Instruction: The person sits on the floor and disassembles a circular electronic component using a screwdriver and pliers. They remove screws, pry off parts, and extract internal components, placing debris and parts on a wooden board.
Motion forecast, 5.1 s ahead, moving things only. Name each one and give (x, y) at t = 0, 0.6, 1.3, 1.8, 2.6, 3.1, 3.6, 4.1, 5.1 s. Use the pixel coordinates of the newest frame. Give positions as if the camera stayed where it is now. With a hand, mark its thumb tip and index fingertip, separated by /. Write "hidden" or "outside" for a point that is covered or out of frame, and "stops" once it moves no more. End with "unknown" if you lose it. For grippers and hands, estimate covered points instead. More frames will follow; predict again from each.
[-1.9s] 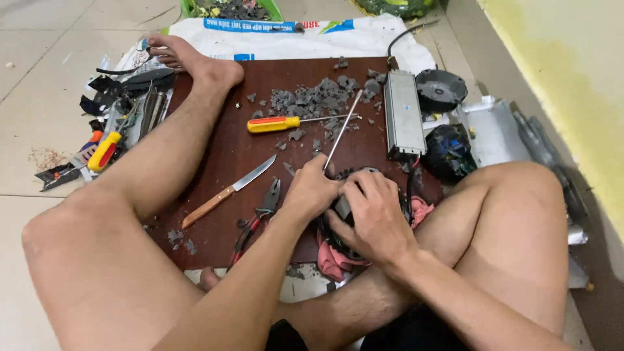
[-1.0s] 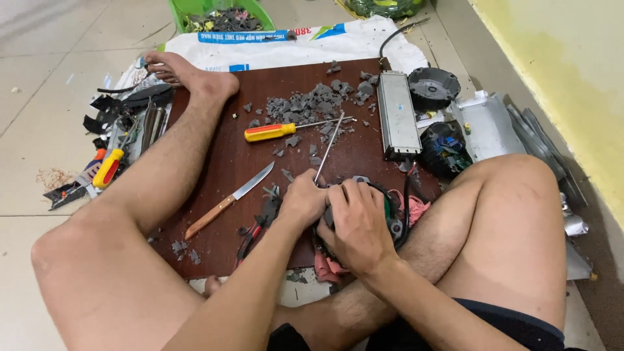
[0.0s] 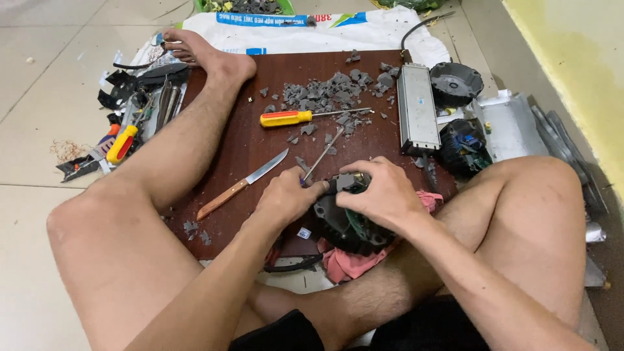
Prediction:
round black housing with green circuit board: (355, 214) (377, 196) (379, 193) (389, 190) (389, 194) (388, 192) (386, 182) (385, 182) (379, 185)
blue-handled screwdriver: (310, 172) (310, 183) (306, 201) (318, 199) (338, 209) hidden hidden hidden (342, 182)
left hand: (324, 186)/(310, 192) (292, 187)/(307, 189) (297, 203)/(312, 201) (314, 200)/(324, 199) (335, 213)/(345, 203) (341, 208)/(353, 212) (335, 191)/(349, 191) (337, 188)/(352, 189) (318, 169)/(321, 169)
right hand: (335, 197)/(345, 174) (355, 179)/(373, 163) (372, 168)/(387, 156) (376, 164)/(394, 154) (373, 167)/(391, 156) (354, 180)/(360, 174) (389, 181)/(386, 160) (412, 203)/(412, 196) (400, 192)/(408, 189)

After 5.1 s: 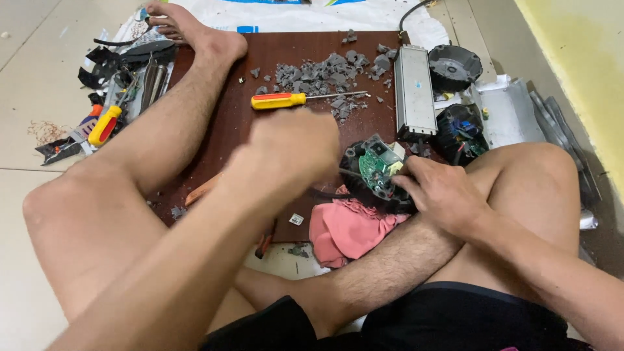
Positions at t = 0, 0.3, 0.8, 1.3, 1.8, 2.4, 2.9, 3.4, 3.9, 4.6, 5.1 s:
round black housing with green circuit board: (378, 175) (375, 171) (373, 198) (362, 181) (357, 186) (347, 210) (352, 205) (353, 199) (348, 203) (340, 215) (336, 214)
blue-handled screwdriver: (341, 171) hidden hidden hidden (284, 174) (285, 172) (271, 159) (269, 170) (267, 180) (263, 205) (257, 207)
left hand: (317, 157)/(320, 158) (317, 150)/(306, 146) (350, 162)/(339, 161) (304, 152)/(305, 152) (278, 165)/(261, 166) (282, 162)/(261, 162) (271, 140)/(237, 158) (259, 161)/(237, 167) (249, 173)/(233, 179) (244, 189)/(224, 202) (227, 210)/(192, 230)
right hand: (400, 181)/(407, 179) (384, 175)/(393, 173) (370, 184)/(372, 184) (338, 182)/(350, 185) (327, 202)/(340, 201) (383, 161)/(397, 160) (379, 143)/(378, 177) (366, 137)/(361, 158) (333, 145)/(349, 156) (314, 236)/(311, 230) (327, 239)/(314, 226)

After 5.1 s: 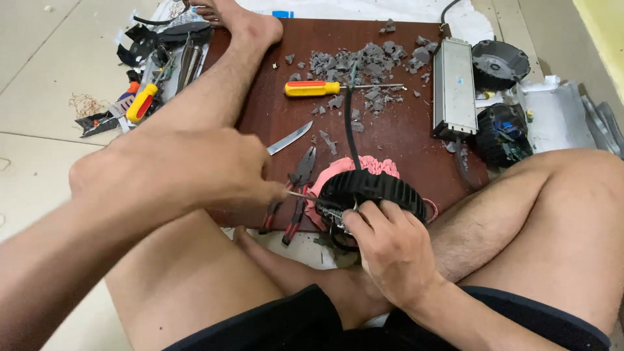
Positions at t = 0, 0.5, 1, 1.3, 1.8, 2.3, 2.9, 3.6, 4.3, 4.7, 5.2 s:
round black housing with green circuit board: (371, 205) (370, 202) (359, 177) (360, 176) (391, 161) (395, 154) (394, 159) (389, 173) (385, 189) (377, 199) (379, 205)
blue-handled screwdriver: (291, 192) (292, 172) (294, 152) (294, 159) (317, 145) (334, 135) (304, 153) stops
left hand: (265, 192)/(228, 210) (296, 185)/(291, 180) (301, 150)/(291, 153) (294, 156)/(291, 161) (302, 75)/(293, 75) (330, 151)/(325, 147) (361, 167)/(359, 164) (392, 147)/(388, 140) (406, 194)/(407, 159) (400, 197)/(407, 183) (415, 197)/(403, 179)
right hand: (359, 229)/(347, 215) (355, 221)/(346, 208) (352, 184)/(360, 162) (355, 182)/(364, 157) (389, 160)/(403, 144) (391, 140)/(415, 147) (397, 134)/(419, 143) (398, 128)/(403, 135) (402, 134)/(397, 138) (399, 150)/(394, 160) (388, 149)/(383, 167)

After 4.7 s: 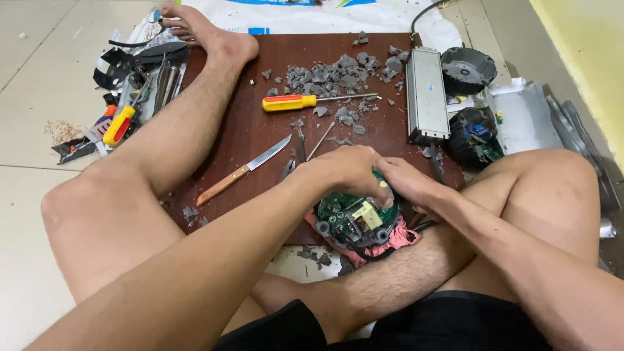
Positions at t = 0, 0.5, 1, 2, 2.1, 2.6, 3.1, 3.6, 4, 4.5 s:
round black housing with green circuit board: (358, 209) (358, 215) (361, 212) (353, 190) (353, 190) (354, 186) (364, 182) (366, 185) (374, 185) (372, 192)
left hand: (377, 205)/(384, 191) (389, 207)/(378, 189) (391, 196)/(375, 183) (369, 175)/(347, 173) (366, 177)/(344, 175) (371, 175)/(343, 165) (384, 158)/(357, 156) (390, 193)/(371, 176) (401, 203)/(388, 182) (378, 220)/(373, 179)
right hand: (376, 159)/(373, 168) (364, 158)/(362, 177) (352, 150)/(355, 169) (378, 156)/(374, 165) (377, 154)/(373, 164) (379, 160)/(377, 165) (388, 142)/(380, 155) (384, 132)/(380, 155) (398, 150)/(391, 165) (392, 163)/(386, 167)

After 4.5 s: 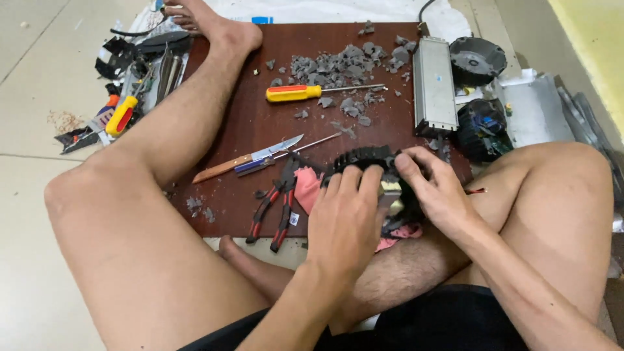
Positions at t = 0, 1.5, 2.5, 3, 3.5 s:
round black housing with green circuit board: (375, 187) (362, 151) (363, 154) (386, 132) (379, 141)
left hand: (381, 215)/(377, 174) (375, 158)/(360, 133) (374, 138)/(346, 124) (309, 152)/(293, 144) (285, 185)/(260, 172)
right hand: (397, 157)/(390, 162) (394, 156)/(390, 148) (395, 145)/(389, 141) (420, 136)/(419, 148) (407, 145)/(425, 149)

